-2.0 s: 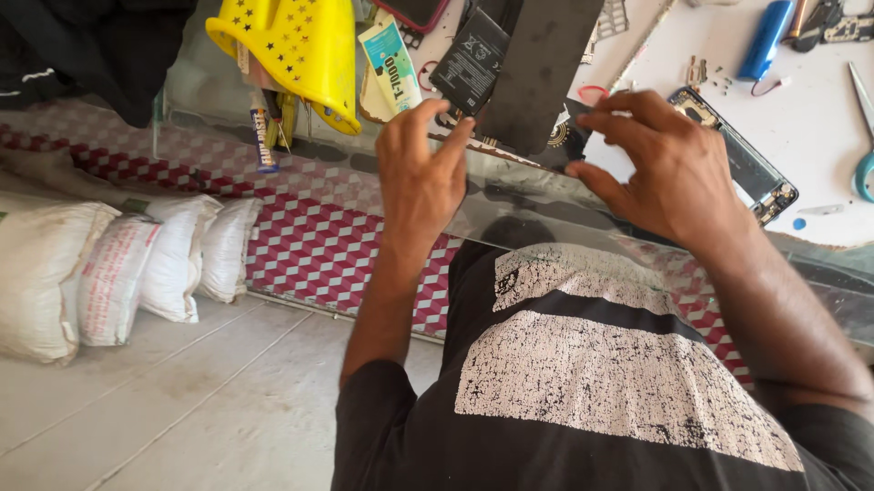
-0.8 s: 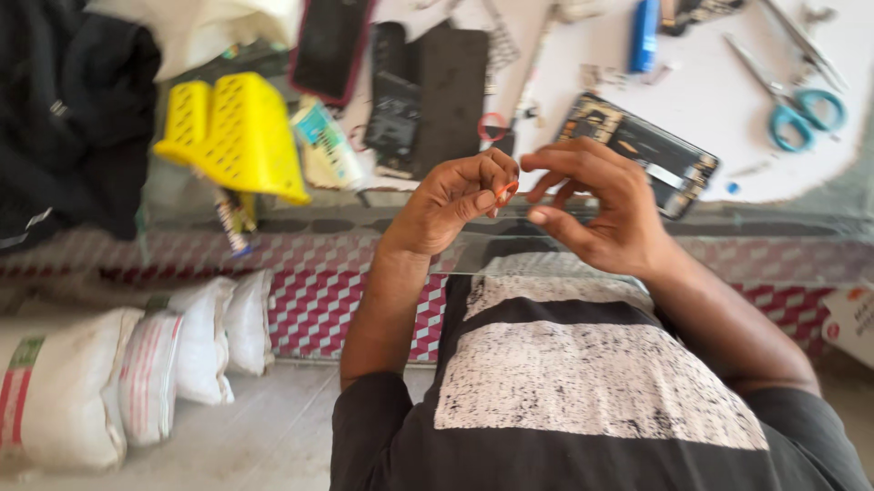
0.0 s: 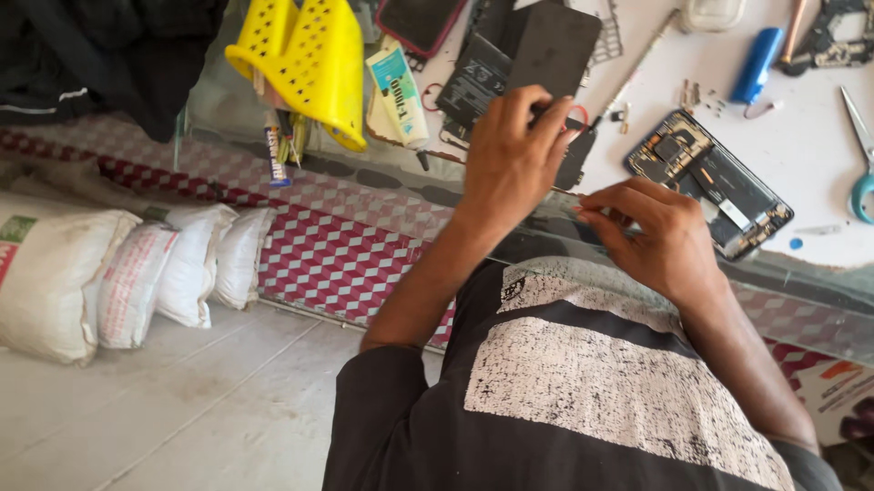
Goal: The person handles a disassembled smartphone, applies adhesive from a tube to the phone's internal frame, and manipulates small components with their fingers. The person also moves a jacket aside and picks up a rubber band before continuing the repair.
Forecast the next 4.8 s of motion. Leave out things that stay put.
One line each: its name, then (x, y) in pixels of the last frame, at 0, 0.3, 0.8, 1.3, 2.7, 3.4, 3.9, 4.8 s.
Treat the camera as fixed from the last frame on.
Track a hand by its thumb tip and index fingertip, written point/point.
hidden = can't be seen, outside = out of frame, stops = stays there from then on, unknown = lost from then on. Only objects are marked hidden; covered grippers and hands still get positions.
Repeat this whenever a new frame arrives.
disassembled blue smartphone: (710, 184) (710, 184) (710, 184) (710, 184) (739, 210) (723, 205) (719, 204) (731, 209)
orange rubber band: (579, 207) (588, 204) (597, 173) (604, 158) hidden hidden hidden hidden
left hand: (568, 135)/(566, 104) (562, 129)/(558, 119) (557, 147)/(579, 118) (561, 150)/(581, 119) (715, 240)/(831, 177) (687, 246)/(834, 164) (688, 233)/(824, 156) (704, 255)/(792, 131)
right hand: (585, 215)/(589, 203) (594, 208)/(594, 197) (602, 183)/(603, 167) (609, 179)/(606, 170) (785, 261)/(787, 223) (784, 231)/(759, 213) (774, 228)/(755, 210) (801, 223)/(776, 204)

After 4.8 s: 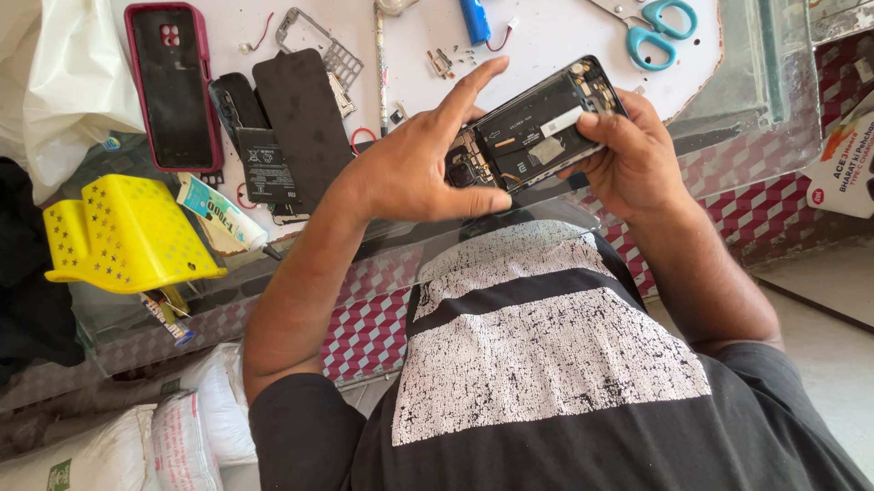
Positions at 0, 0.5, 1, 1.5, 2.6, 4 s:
disassembled blue smartphone: (533, 134) (516, 117) (511, 119) (514, 117) (429, 153) (429, 162)
left hand: (505, 205)/(500, 56) (507, 161)/(504, 102) (506, 172)/(499, 109) (514, 175)/(499, 108) (424, 164)/(428, 110) (483, 160)/(463, 143)
right hand: (592, 111)/(565, 106) (557, 75)/(533, 70) (538, 87)/(519, 79) (526, 97)/(516, 82) (502, 185)/(490, 159) (496, 170)/(500, 167)

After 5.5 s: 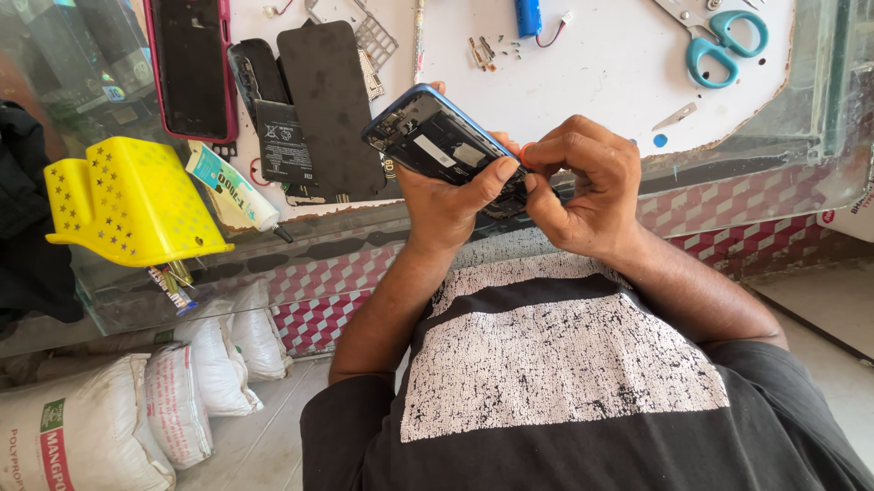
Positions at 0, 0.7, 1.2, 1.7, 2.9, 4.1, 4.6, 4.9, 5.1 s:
disassembled blue smartphone: (457, 150) (456, 149) (451, 142) (453, 138) (535, 180) (495, 146) (499, 151) stops
orange rubber band: (523, 158) (521, 144) (513, 148) (516, 145) hidden (508, 146) stops
left hand: (506, 161)/(449, 90) (509, 150)/(490, 130) (492, 146)/(475, 119) (481, 136)/(467, 107) (474, 161)/(574, 150) (513, 194)/(520, 127) (516, 195)/(496, 108) (519, 194)/(496, 107) (520, 192)/(488, 104)
right hand: (537, 173)/(529, 159) (528, 162)/(527, 158) (520, 174)/(511, 152) (525, 169)/(508, 145) (539, 112)/(517, 100) (502, 165)/(495, 145) (509, 163)/(494, 144) (519, 161)/(495, 148) (518, 159)/(493, 149)

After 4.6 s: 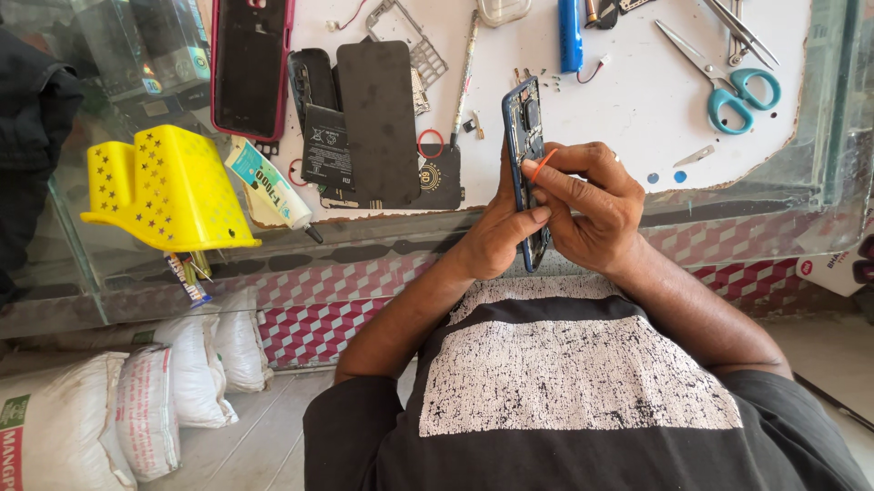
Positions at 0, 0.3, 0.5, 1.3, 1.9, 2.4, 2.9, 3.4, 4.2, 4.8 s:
disassembled blue smartphone: (527, 170) (527, 173) (525, 174) (524, 173) (516, 170) (503, 162) (525, 159) (521, 153) (484, 150) (485, 175)
orange rubber band: (542, 165) (541, 166) (539, 167) (541, 161) (637, 123) (606, 132) stops
left hand: (536, 213)/(524, 133) (540, 212)/(525, 131) (540, 210)/(519, 127) (539, 211)/(510, 123) (536, 213)/(517, 117) (526, 204)/(505, 114) (551, 209)/(532, 113) (550, 188)/(513, 106) (518, 189)/(490, 100) (509, 226)/(526, 131)
right hand: (537, 182)/(530, 161) (546, 181)/(530, 165) (545, 179)/(528, 165) (531, 182)/(536, 156) (634, 133)/(631, 132) (605, 158)/(634, 142) (624, 119)/(654, 90) (624, 144)/(637, 119) (618, 160)/(628, 139) (623, 150)/(636, 137)

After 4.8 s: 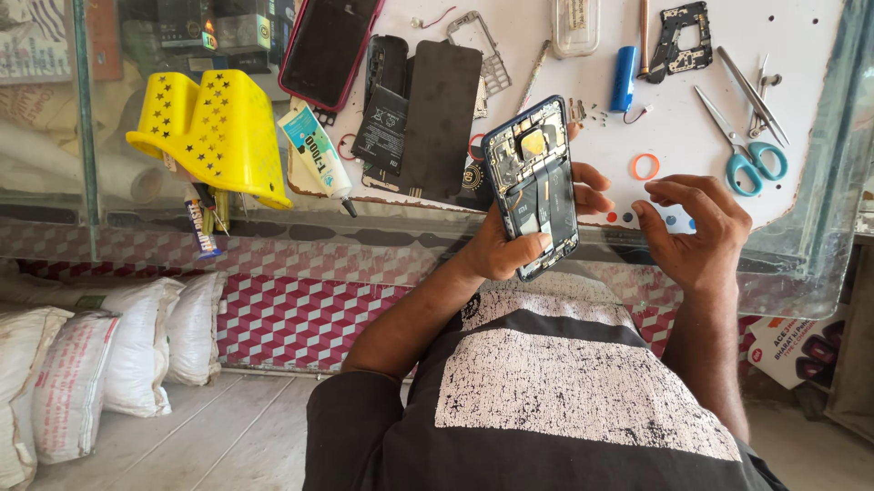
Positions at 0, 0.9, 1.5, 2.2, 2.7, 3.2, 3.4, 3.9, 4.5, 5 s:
disassembled blue smartphone: (533, 188) (334, 291) (362, 289) (508, 132) (578, 73) (575, 110) (514, 125) (555, 145) (569, 155) (571, 154)
T-7000 adhesive tube: (315, 151) (315, 151) (403, 165) (587, 133) (605, 87) (622, 87) (734, 94) (745, 135) (724, 171) (710, 198)
left hand: (547, 238)/(577, 157) (373, 304)/(328, 231) (390, 308)/(353, 232) (520, 149)/(566, 125) (584, 99)/(622, 31) (569, 164)/(596, 91) (543, 163)/(555, 108) (569, 174)/(552, 76) (587, 171)/(584, 92) (591, 165)/(585, 101)
right hand: (641, 198)/(655, 189) (388, 225)/(357, 190) (454, 185)/(445, 158) (612, 198)/(615, 171) (680, 119)/(657, 113) (631, 137)/(611, 135) (687, 129)/(679, 122) (720, 139)/(683, 125) (684, 159)/(669, 133) (667, 174)/(659, 142)

